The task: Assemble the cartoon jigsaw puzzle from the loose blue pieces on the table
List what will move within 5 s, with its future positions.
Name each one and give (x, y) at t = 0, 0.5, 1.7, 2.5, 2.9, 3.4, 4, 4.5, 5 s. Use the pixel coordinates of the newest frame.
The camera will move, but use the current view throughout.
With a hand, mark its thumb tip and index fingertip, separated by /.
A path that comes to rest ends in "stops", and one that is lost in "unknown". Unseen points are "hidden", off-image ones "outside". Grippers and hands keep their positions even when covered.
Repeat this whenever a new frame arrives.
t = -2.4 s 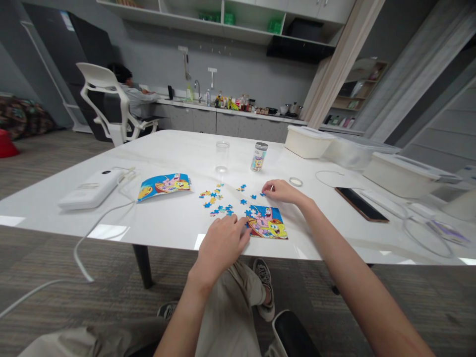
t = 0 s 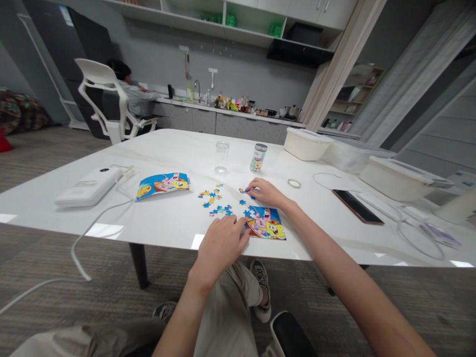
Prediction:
blue jigsaw piece: (245, 190) (248, 193) (251, 202) (251, 208) (251, 209) (250, 209) (251, 209) (252, 209) (253, 203)
right hand: (249, 193)/(245, 192) (251, 195)/(247, 193) (253, 206)/(249, 207) (253, 211)/(250, 211) (252, 212)/(250, 212) (251, 211)/(250, 209) (252, 214)/(252, 212) (253, 214)/(253, 212) (254, 204)/(253, 204)

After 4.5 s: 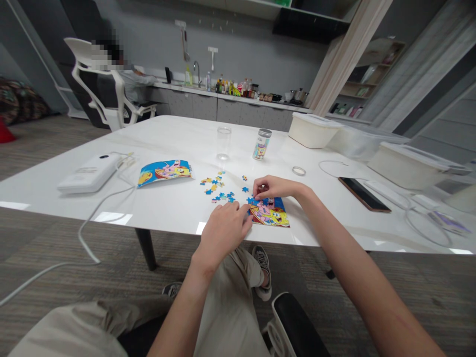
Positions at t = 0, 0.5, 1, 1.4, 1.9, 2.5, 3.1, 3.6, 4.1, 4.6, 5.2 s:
blue jigsaw piece: (254, 196) (256, 190) (258, 186) (256, 190) (253, 196) stops
right hand: (255, 201)/(256, 199) (257, 191)/(256, 192) (260, 185)/(260, 189) (258, 189)/(256, 194) (258, 199)/(254, 200) (254, 204)/(253, 201) (256, 204)/(253, 200) (255, 198)/(254, 196) (256, 196)/(256, 195) (256, 199)/(256, 198) (255, 200)/(255, 200)

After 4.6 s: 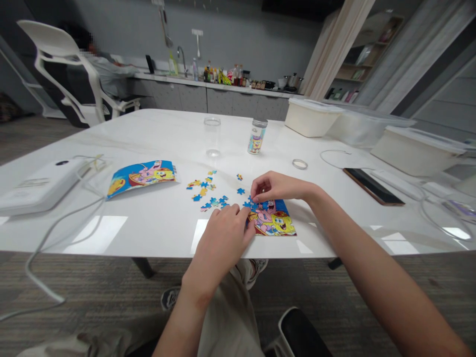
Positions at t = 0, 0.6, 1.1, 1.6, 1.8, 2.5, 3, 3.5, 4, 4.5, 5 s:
left hand: (251, 220)/(250, 216) (251, 220)/(249, 217) (251, 220)/(248, 217) (252, 219)/(248, 218) (251, 218)/(250, 215) (251, 219)/(251, 214) (253, 219)/(254, 212) (254, 219)/(255, 211) (253, 220)/(255, 213) (253, 220)/(255, 212) (244, 207)/(244, 207)
right hand: (253, 203)/(253, 202) (253, 204)/(253, 203) (252, 207)/(253, 204) (251, 209)/(255, 205) (251, 203)/(256, 202) (253, 207)/(256, 203) (253, 204)/(255, 198) (254, 204)/(255, 194) stops

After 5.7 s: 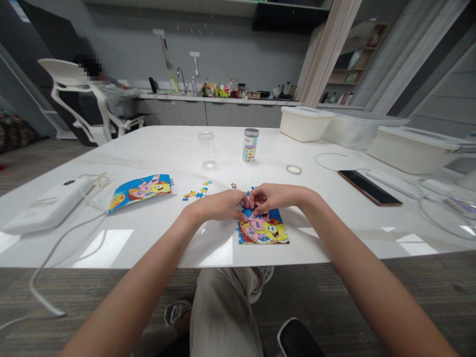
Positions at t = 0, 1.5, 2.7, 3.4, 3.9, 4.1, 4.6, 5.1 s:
left hand: (245, 219)/(245, 211) (238, 221)/(248, 219) (238, 224)/(252, 220) (241, 230)/(253, 224) (241, 228)/(253, 219) (241, 228)/(252, 218) (242, 228)/(251, 215) (240, 225)/(251, 216)
right hand: (255, 218)/(254, 212) (257, 207)/(247, 211) (258, 207)/(252, 212) (265, 234)/(252, 217) stops

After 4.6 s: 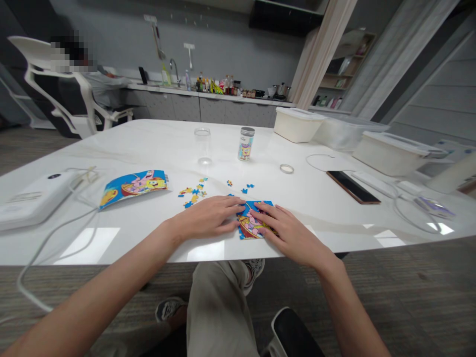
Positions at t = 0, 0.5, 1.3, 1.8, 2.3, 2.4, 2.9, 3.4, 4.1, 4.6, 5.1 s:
blue jigsaw piece: (231, 195) hidden hidden (242, 199) (245, 201) (245, 201) (247, 201) (247, 201) (245, 207) (247, 209) hidden
left hand: (237, 224)/(246, 212) (236, 221)/(247, 212) (233, 215)/(244, 209) (245, 208)/(245, 203) (246, 205)/(244, 203) (245, 203)/(244, 203) (244, 202)/(247, 202) (246, 202)/(248, 202) (246, 209)/(244, 200) (249, 212)/(247, 202) (235, 186)/(240, 187)
right hand: (260, 230)/(248, 214) (260, 231)/(247, 216) (265, 223)/(254, 205) (263, 225)/(251, 207) (260, 227)/(248, 210) (260, 227)/(247, 210) (260, 227)/(247, 210) (260, 227)/(248, 210) (261, 228)/(250, 211) (264, 227)/(248, 218) (262, 225)/(250, 213)

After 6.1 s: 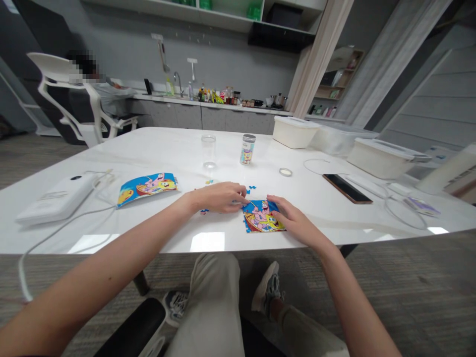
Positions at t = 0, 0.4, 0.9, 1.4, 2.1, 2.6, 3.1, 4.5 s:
blue jigsaw piece: (248, 191) (247, 200) (253, 201) (254, 201) (252, 201) (253, 201) (244, 195) (254, 204)
left hand: (240, 208)/(248, 208) (249, 205)/(250, 202) (251, 204)/(252, 201) (251, 201)/(253, 202) (250, 199)/(254, 201) (249, 198)/(254, 201) (247, 191)/(247, 192) (251, 210)/(250, 210)
right hand: (272, 212)/(265, 198) (263, 209)/(253, 204) (260, 211)/(254, 209) (265, 212)/(252, 210) (264, 213)/(254, 215) stops

